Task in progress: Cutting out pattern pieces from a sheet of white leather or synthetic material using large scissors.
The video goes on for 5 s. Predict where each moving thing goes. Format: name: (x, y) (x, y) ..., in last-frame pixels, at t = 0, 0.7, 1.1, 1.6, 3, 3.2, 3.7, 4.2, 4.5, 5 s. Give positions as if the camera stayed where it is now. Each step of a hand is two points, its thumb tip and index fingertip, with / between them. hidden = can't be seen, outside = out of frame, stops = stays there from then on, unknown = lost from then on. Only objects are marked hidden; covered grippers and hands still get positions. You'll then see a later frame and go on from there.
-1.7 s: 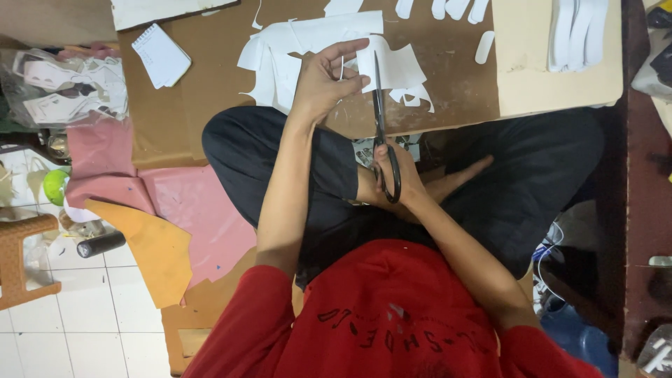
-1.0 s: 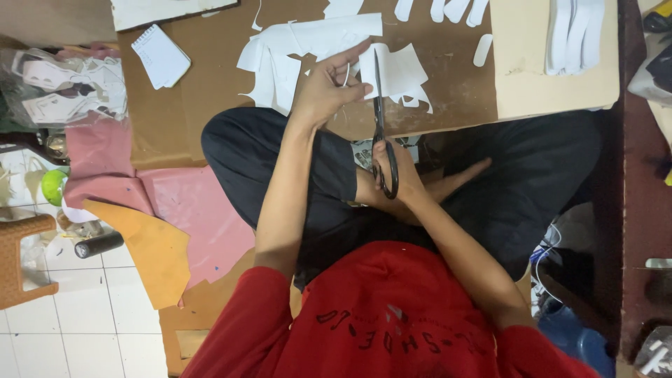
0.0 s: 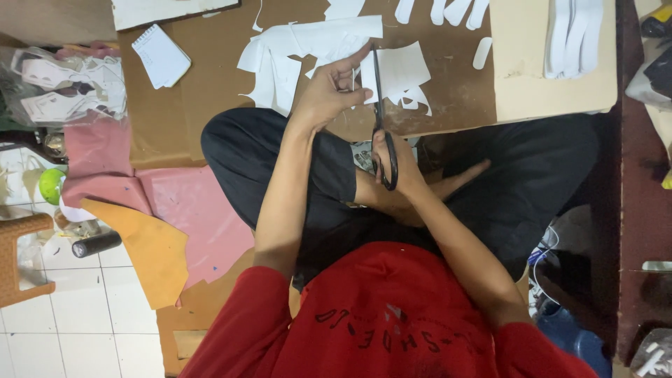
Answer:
large black scissors: (380, 124) (380, 115) (382, 114) (384, 118) (392, 124) (393, 120) (385, 118) (387, 115) (386, 115) (386, 121)
small white oblong piece: (369, 77) (368, 86) (364, 81) (364, 82) (357, 69) (362, 63) (360, 58) (364, 57) (363, 50) (366, 47)
left hand: (368, 99)/(370, 47) (369, 75)/(371, 80) (365, 69)/(368, 75) (371, 76)/(371, 78) (371, 66)/(368, 65) (361, 50)/(325, 17) (373, 65)/(366, 56) (374, 69)/(364, 59) (369, 66)/(361, 54) (367, 65)/(361, 45)
right hand: (378, 134)/(371, 152) (385, 121)/(371, 143) (390, 122)/(376, 144) (390, 133)/(376, 147) (396, 134)/(390, 157) (399, 130)/(388, 153) (384, 130)/(376, 144) (386, 126)/(382, 147) (386, 126)/(382, 151) (383, 132)/(380, 152)

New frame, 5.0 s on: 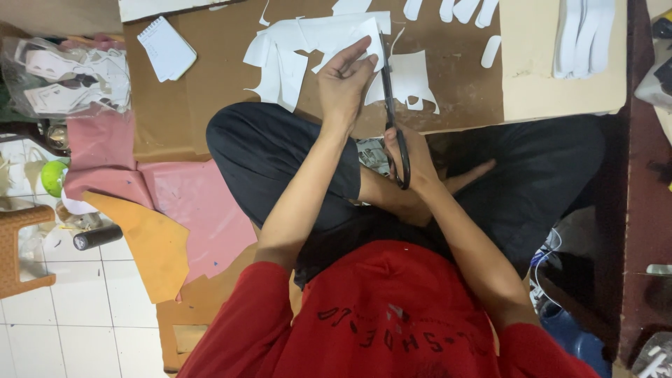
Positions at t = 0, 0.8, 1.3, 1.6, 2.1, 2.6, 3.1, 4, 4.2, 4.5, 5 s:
large black scissors: (392, 119) (391, 118) (396, 112) (395, 112) (397, 111) (395, 115) (394, 117) (397, 114) (396, 115) (400, 120) (418, 118)
small white oblong piece: (374, 44) (378, 49) (384, 58) (383, 67) (380, 68) (375, 63) (371, 59) (371, 52) (369, 51) (366, 49) (452, 47)
left hand: (374, 62)/(368, 42) (378, 68)/(373, 43) (382, 69)/(373, 39) (381, 63)/(384, 67) (379, 60)/(384, 64) (376, 56)/(379, 62) (375, 53)/(377, 62) (376, 62)/(378, 64) (375, 59)/(372, 68) (368, 58)/(362, 61) (437, 51)/(433, 47)
right hand: (389, 130)/(385, 150) (388, 131)/(386, 150) (395, 122)/(389, 144) (396, 126)/(387, 147) (397, 125)/(388, 144) (396, 129)/(392, 149) (397, 131)/(391, 150) (402, 127)/(390, 146) (402, 127)/(392, 148) (403, 133)/(398, 153) (414, 131)/(421, 128)

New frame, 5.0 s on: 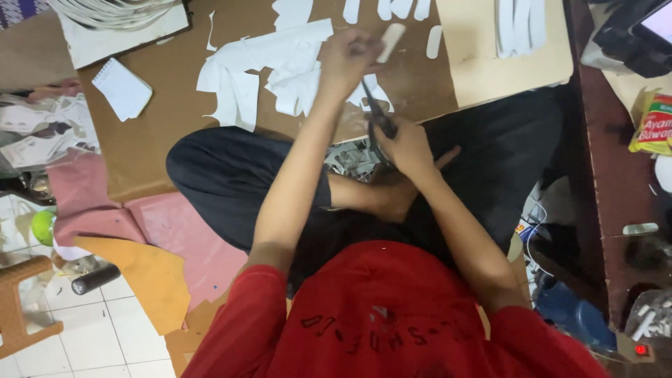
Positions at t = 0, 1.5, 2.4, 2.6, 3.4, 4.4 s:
large black scissors: (377, 116) (370, 118) (348, 146) (343, 140) (342, 139) (340, 135)
white material sheet: (352, 84) (336, 83) (338, 77) (338, 78) (338, 79) (345, 81)
small white oblong piece: (390, 43) (425, 45) stops
left hand: (380, 48)/(377, 44) (306, 99)/(310, 95) (321, 96)/(314, 65) (322, 96)/(314, 66) (322, 100)/(314, 67) (326, 107)/(315, 67)
right hand: (374, 130)/(383, 124) (364, 131)/(373, 145) (347, 158)/(345, 171) (342, 149)/(343, 167) (342, 149)/(343, 166) (339, 142)/(343, 166)

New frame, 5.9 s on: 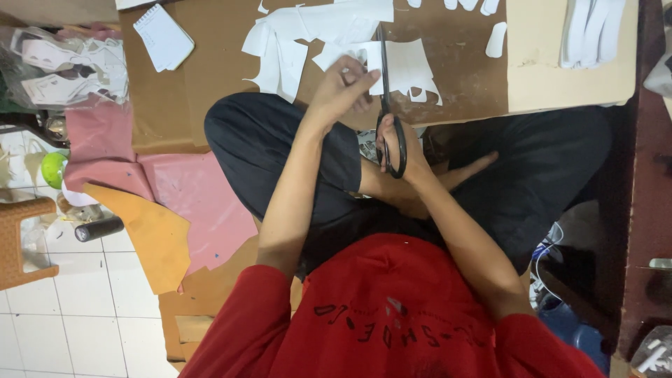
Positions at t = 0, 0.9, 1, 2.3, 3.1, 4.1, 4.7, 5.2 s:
large black scissors: (386, 109) (385, 107) (385, 107) (393, 114) (380, 121) (382, 119) (383, 118) (385, 107)
small white oblong piece: (374, 68) (368, 73) (367, 74) (356, 58) (358, 47) (363, 41) (365, 42) (372, 51)
left hand: (375, 76)/(363, 79) (369, 64)/(374, 72) (369, 65)/(374, 74) (367, 56)/(362, 49) (366, 60)/(358, 45) (364, 60)/(358, 37) (366, 61)/(360, 36) (372, 70)/(367, 43)
right hand: (386, 116)/(380, 140) (394, 116)/(375, 136) (393, 118)/(377, 137) (400, 124)/(394, 146) (377, 131)/(374, 150) (381, 126)/(381, 152) (378, 128)/(380, 150) (382, 118)/(376, 134)

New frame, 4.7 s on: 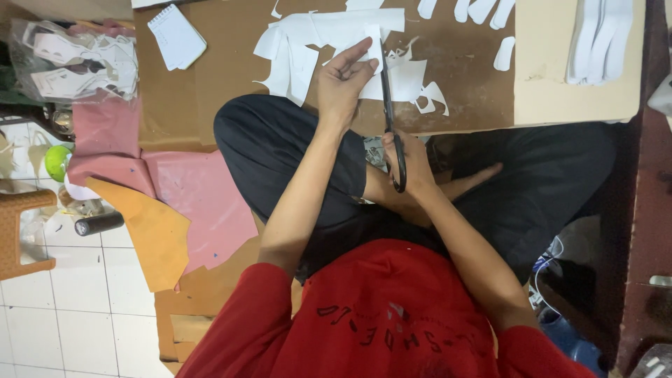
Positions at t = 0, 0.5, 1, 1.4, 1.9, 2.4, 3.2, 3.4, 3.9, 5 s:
large black scissors: (390, 124) (392, 113) (386, 120) (391, 116) (391, 120) (392, 122) (393, 117) (393, 118) (393, 127) (401, 117)
small white oblong piece: (374, 49) (381, 59) (375, 68) (378, 74) (373, 69) (365, 66) (366, 60) (366, 55) (366, 52) (500, 54)
left hand: (375, 68)/(369, 43) (380, 77)/(376, 50) (374, 60)/(378, 68) (378, 66)/(384, 72) (374, 61)/(378, 71) (374, 61)/(379, 66) (374, 68)/(373, 71) (370, 66)/(372, 69) (366, 65)/(362, 65) (498, 55)/(493, 49)
right hand: (385, 134)/(386, 156) (388, 124)/(382, 140) (381, 138)/(381, 150) (394, 130)/(381, 148) (393, 132)/(386, 152) (395, 135)/(386, 155) (401, 132)/(386, 148) (402, 134)/(387, 152) (393, 142)/(389, 156) (404, 152)/(400, 147)

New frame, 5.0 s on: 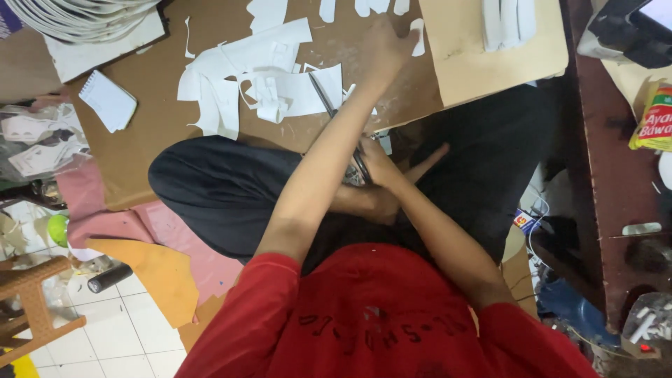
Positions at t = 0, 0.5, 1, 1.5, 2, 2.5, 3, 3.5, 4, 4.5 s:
large black scissors: (336, 119) (337, 118) (340, 125) (352, 129) (356, 134) (326, 148) (330, 142) (346, 134) (327, 156) (324, 152)
white material sheet: (304, 91) (304, 91) (304, 91) (307, 98) (247, 60) (240, 85) (237, 86) (245, 72) (275, 67) (284, 79)
left hand: (414, 33)/(411, 27) (413, 37)/(399, 44) (436, 37)/(402, 20) (302, 85)/(291, 71) (262, 73)/(261, 65) (285, 87)/(280, 74) (285, 90)/(285, 79) (270, 89)/(262, 92) (265, 79)/(238, 48) (284, 91)/(259, 67)
right hand: (347, 153)/(345, 147) (348, 154)/(349, 150) (347, 157)/(351, 162) (355, 141)/(353, 161) (352, 156)/(352, 163) (319, 168)/(327, 165) (324, 163)/(332, 160) (339, 152)/(339, 155) (326, 180)/(332, 179) (325, 174)/(334, 178)

